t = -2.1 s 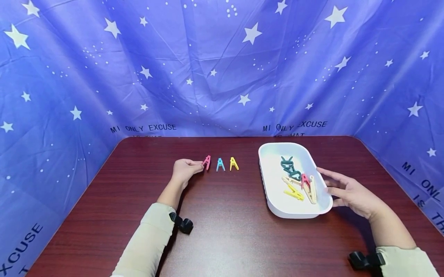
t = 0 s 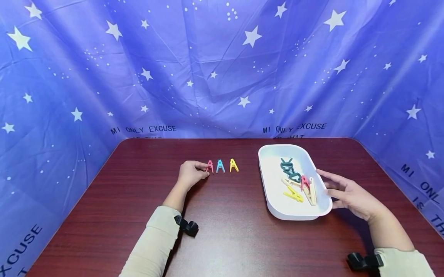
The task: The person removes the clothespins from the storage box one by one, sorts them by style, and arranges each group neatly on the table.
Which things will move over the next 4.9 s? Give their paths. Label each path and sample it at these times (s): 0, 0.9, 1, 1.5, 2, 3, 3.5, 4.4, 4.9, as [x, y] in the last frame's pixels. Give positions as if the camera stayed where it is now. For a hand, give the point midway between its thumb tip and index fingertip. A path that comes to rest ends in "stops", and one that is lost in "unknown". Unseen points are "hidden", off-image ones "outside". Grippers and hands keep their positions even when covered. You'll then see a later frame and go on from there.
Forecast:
left hand: [212, 171] [222, 165] [224, 164] [242, 162] [261, 161] [298, 158] [304, 155] [308, 178] [309, 184]

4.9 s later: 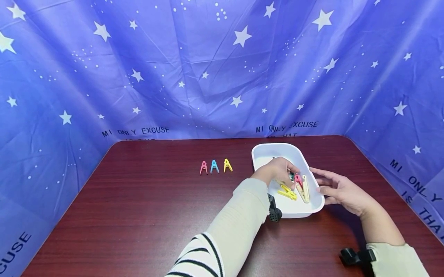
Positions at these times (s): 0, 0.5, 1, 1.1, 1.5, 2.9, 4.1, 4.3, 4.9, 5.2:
pink clothespin: [298, 182] [296, 182] [296, 189] [296, 190] [298, 190] [276, 172] [234, 171] [226, 172] [203, 175] [196, 175]
left hand: [302, 181] [302, 184] [298, 187] [298, 188] [300, 186] [276, 170] [234, 167] [227, 168] [205, 170] [198, 170]

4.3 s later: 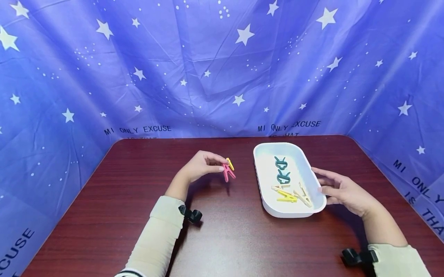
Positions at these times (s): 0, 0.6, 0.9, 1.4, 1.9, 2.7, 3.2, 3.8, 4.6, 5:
pink clothespin: [228, 172] [204, 174] [197, 174] [195, 170] [194, 168] stops
left hand: [229, 167] [206, 169] [200, 169] [196, 166] [196, 166] [196, 168] [202, 159] [226, 154] [264, 164] [281, 177]

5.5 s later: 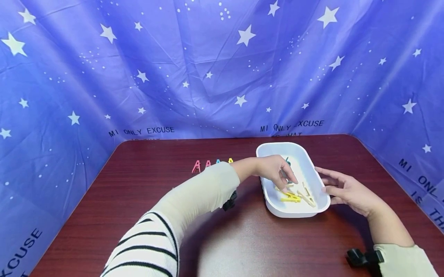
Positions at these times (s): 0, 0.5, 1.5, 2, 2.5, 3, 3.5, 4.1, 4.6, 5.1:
yellow clothespin: [291, 198] [292, 198] [290, 196] [293, 197] [302, 193] [293, 186] [272, 179] [247, 170] [223, 164] [197, 159]
left hand: [295, 189] [293, 199] [289, 197] [291, 195] [299, 192] [289, 186] [268, 180] [246, 173] [222, 169] [196, 165]

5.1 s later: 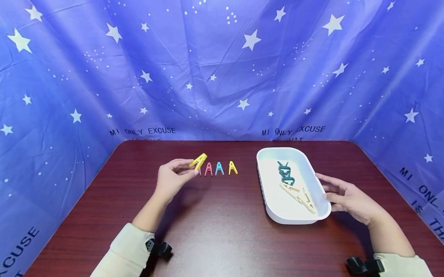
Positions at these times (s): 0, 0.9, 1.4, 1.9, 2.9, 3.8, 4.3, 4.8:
yellow clothespin: [199, 161] [178, 161] [180, 165] [185, 167] stops
left hand: [198, 167] [178, 166] [182, 170] [188, 173] [197, 166] [230, 160] [251, 157] [274, 157]

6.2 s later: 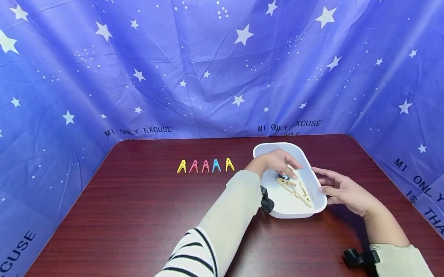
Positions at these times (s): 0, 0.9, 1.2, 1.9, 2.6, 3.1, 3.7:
cream clothespin: [304, 195] [304, 195] [304, 195] [303, 196] [293, 185] [287, 181] [275, 176]
left hand: [304, 174] [306, 185] [305, 187] [303, 186] [292, 176] [285, 173] [269, 171]

